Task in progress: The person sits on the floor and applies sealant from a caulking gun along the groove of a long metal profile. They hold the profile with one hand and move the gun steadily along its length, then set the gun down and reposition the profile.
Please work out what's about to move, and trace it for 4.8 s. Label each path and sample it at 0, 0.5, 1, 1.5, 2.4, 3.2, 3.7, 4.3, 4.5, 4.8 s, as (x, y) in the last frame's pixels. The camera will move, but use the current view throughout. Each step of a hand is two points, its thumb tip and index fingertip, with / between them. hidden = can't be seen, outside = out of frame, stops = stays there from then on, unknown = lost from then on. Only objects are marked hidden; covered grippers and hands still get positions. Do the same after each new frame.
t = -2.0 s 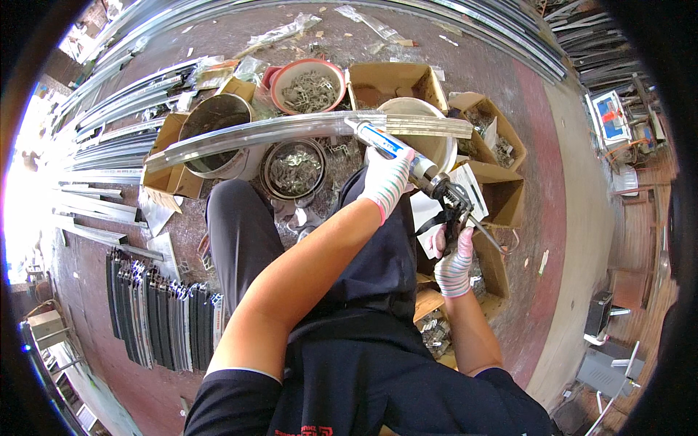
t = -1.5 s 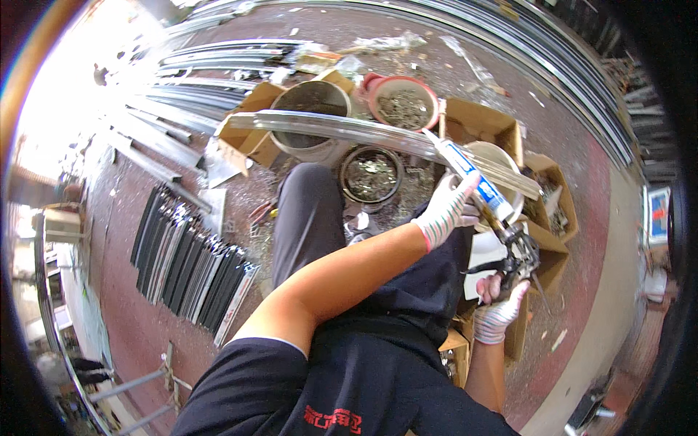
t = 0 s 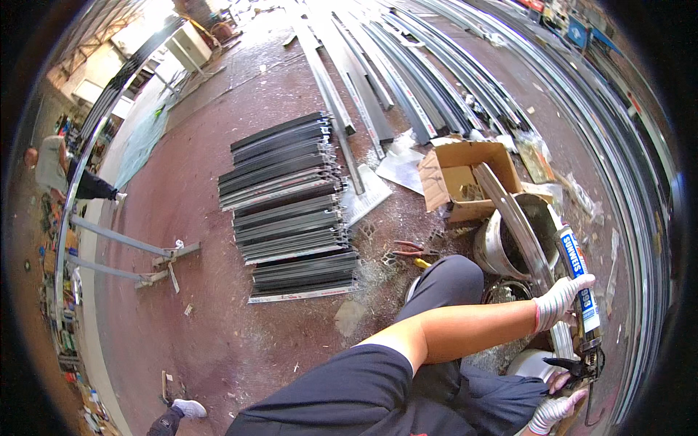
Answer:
caulking gun with blue and white sealant tube: (587, 316) (567, 289) (566, 293) (564, 310) (610, 306) (615, 299) (599, 200) (584, 173) stops
left hand: (591, 276)/(588, 285) (571, 262)/(569, 273) (572, 264)/(570, 278) (573, 275)/(569, 285) (597, 308)/(593, 290) (587, 277)/(610, 249) (565, 210)/(568, 188) (554, 199)/(553, 181) stops
right hand: (589, 387)/(572, 370) (576, 369)/(568, 361) (557, 361)/(569, 354) (555, 364)/(564, 360) (606, 384)/(603, 371) (616, 364)/(604, 356) (636, 232)/(619, 231) (618, 180)/(614, 189) stops

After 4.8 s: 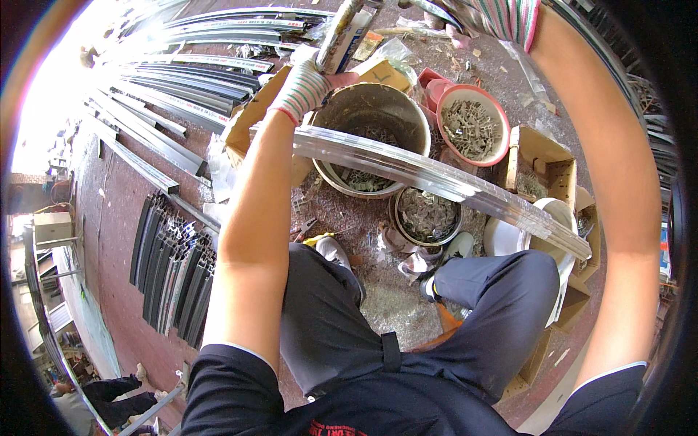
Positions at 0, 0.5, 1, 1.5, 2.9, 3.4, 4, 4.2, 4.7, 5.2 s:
caulking gun with blue and white sealant tube: (353, 19) (356, 20) (372, 19) (385, 23) (418, 39) (440, 45) (447, 51) (456, 55) (483, 67) (506, 81)
left hand: (358, 80)/(345, 59) (362, 80)/(349, 58) (374, 78)/(360, 58) (381, 81)/(368, 58) (417, 93)/(402, 70) (432, 101)/(419, 78) (436, 104)/(424, 84) (447, 107)/(440, 84) (473, 119)/(464, 90) (485, 128)/(480, 101)
right hand: outside outside outside (439, 1)/(441, 18) (482, 2)/(485, 21) (506, 16)/(507, 33) (517, 25)/(512, 39) (526, 29)/(522, 42) (554, 52)/(549, 64) (577, 73)/(574, 86)

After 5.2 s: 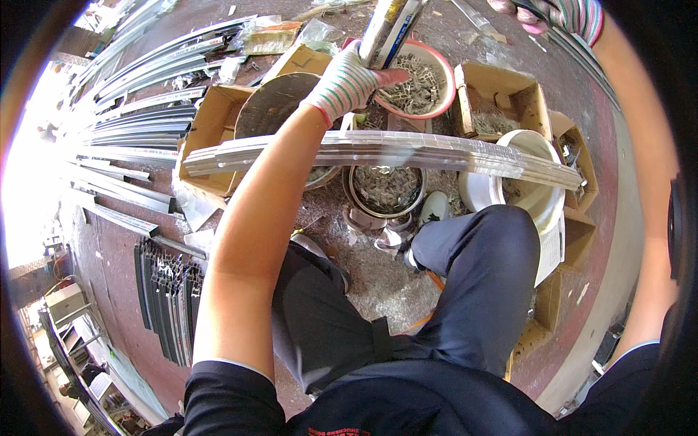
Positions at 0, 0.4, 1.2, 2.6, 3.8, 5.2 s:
caulking gun with blue and white sealant tube: (396, 19) (418, 24) (438, 29) (497, 57) (527, 76) (550, 93)
left hand: (402, 78)/(389, 51) (427, 83)/(411, 54) (443, 86)/(424, 56) (500, 102)/(478, 67) (534, 114)/(516, 81) (556, 120)/(544, 94)
right hand: outside outside/(501, 1) outside/(516, 17) (579, 54)/(584, 65) (606, 75)/(610, 85) (622, 77)/(612, 92)

